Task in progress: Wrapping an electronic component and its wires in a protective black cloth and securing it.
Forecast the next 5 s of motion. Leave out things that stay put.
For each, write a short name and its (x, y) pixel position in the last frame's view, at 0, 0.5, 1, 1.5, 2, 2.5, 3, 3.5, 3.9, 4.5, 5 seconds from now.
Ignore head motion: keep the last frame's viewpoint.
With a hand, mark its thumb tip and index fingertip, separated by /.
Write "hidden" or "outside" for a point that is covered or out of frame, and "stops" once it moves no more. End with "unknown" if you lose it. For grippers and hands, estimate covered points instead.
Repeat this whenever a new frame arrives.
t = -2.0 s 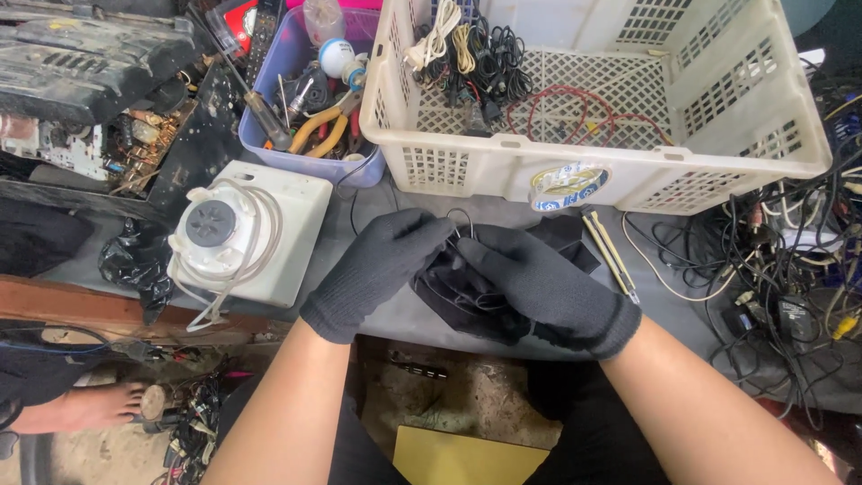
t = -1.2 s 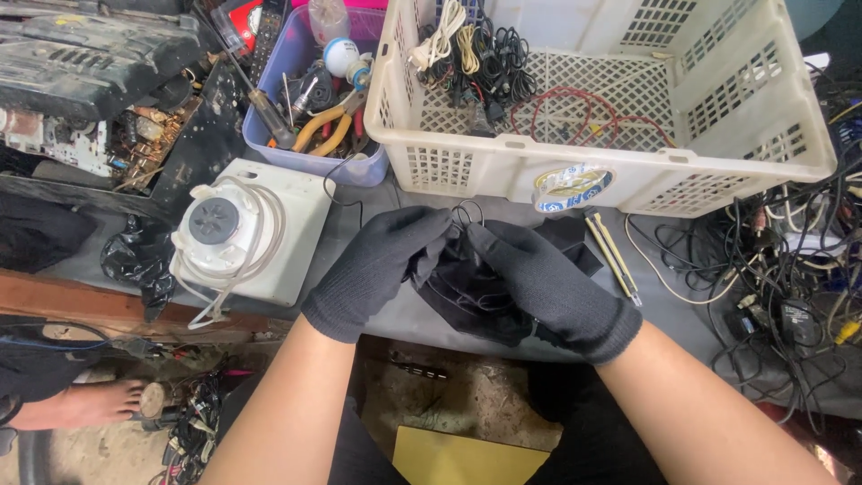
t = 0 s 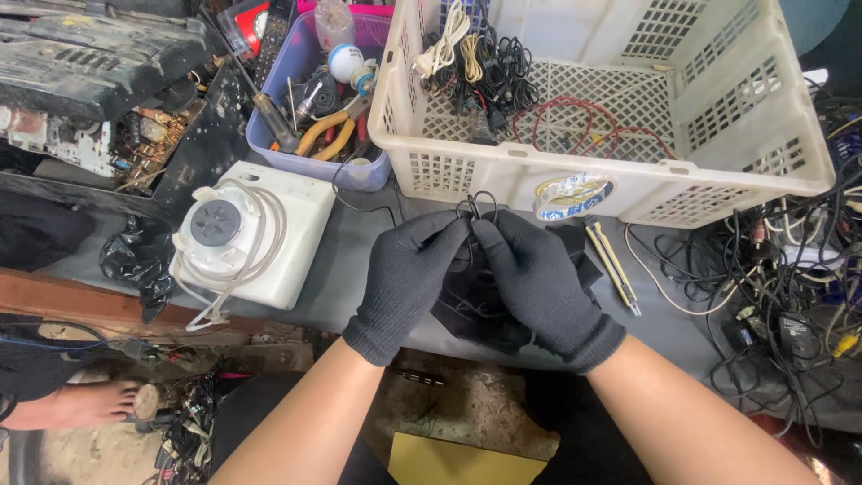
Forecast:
thin black cable: (475, 220) (478, 221) (553, 199) (507, 202) (466, 237) (472, 229) (480, 219) (471, 225) (468, 226) (470, 233) (552, 187)
left hand: (466, 223)/(464, 212) (476, 216)/(478, 212) (492, 233)/(494, 239) (486, 256)/(463, 284) (459, 231)/(449, 254) (442, 208)/(435, 231) (465, 205)/(468, 199) (465, 199)/(465, 202) (470, 208)/(471, 209) (464, 218)/(466, 207) (499, 251)/(488, 291)
right hand: (475, 216)/(476, 247) (472, 220)/(464, 248) (547, 185)/(525, 200) (504, 200)/(492, 218) (457, 236)/(454, 260) (463, 233)/(455, 256) (482, 221)/(472, 238) (457, 227)/(458, 251) (455, 228)/(458, 253) (459, 234)/(452, 253) (536, 187)/(519, 204)

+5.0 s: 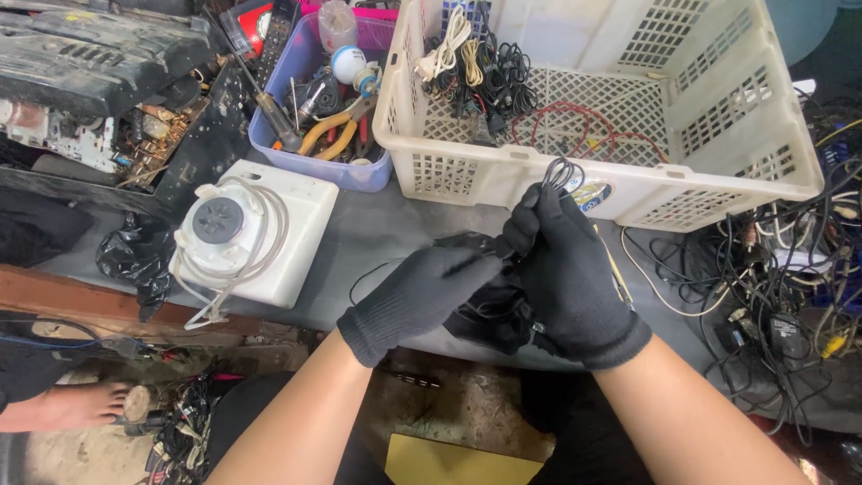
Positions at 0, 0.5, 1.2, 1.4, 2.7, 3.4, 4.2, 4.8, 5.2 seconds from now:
thin black cable: (555, 189) (475, 224) (492, 216) (488, 218) (514, 214) (575, 185) (466, 235) (475, 232) (486, 222)
left hand: (502, 251)/(490, 291) (462, 225)/(454, 250) (464, 208)/(478, 197) (472, 222)/(483, 207) (480, 209)/(487, 193) (497, 256)/(497, 270) (449, 223)/(435, 255) (445, 207)/(440, 239) (460, 212)/(475, 208)
right hand: (539, 188)/(523, 205) (471, 224)/(471, 249) (488, 220)/(475, 235) (471, 217)/(462, 222) (495, 220)/(481, 236) (560, 182)/(541, 198) (465, 236)/(456, 252) (463, 230)/(450, 246) (474, 222)/(460, 247)

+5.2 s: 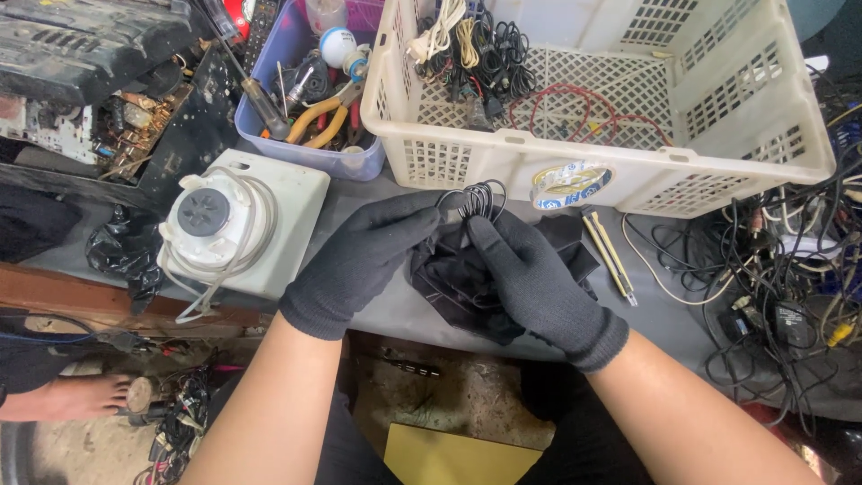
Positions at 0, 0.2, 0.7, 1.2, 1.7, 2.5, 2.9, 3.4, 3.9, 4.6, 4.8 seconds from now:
thin black cable: (477, 209) (483, 207) (484, 204) (475, 214) (458, 237) (449, 248) (463, 241) (455, 227) (487, 235) (554, 253) (568, 247)
left hand: (449, 198)/(466, 194) (469, 210)/(473, 197) (467, 216)/(465, 203) (473, 236)/(470, 222) (464, 261)/(466, 183) (467, 260)/(473, 233) (462, 245)/(459, 222) (462, 232)/(457, 211) (482, 242)/(495, 205) (552, 256)/(551, 234) (556, 255)/(556, 221)
right hand: (464, 208)/(452, 235) (476, 206)/(459, 229) (481, 212)/(472, 229) (472, 217)/(460, 245) (456, 243)/(449, 268) (452, 250)/(455, 264) (471, 242)/(468, 228) (469, 232)/(463, 214) (488, 237)/(484, 223) (553, 254)/(553, 233) (574, 247)/(571, 225)

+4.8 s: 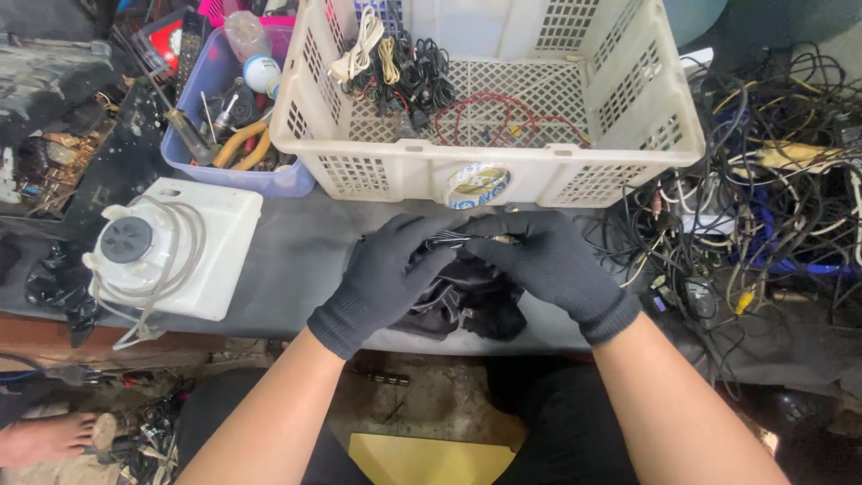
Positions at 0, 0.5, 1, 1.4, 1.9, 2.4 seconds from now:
thin black cable: (466, 240) (548, 152) (538, 127) (525, 119) (490, 127) (485, 131)
roll of clear tape with blue-white core: (477, 186) (480, 193) (473, 195) (479, 165) stops
left hand: (460, 248)/(456, 217) (464, 188)/(458, 185) (488, 174)/(482, 188) (492, 178)/(484, 182) (505, 171)/(492, 177) (491, 163)/(485, 178)
right hand: (467, 239)/(465, 220) (557, 169)/(561, 153) (551, 139)/(550, 119) (535, 128)/(538, 109) (509, 142)/(508, 122) (499, 145)/(497, 121)

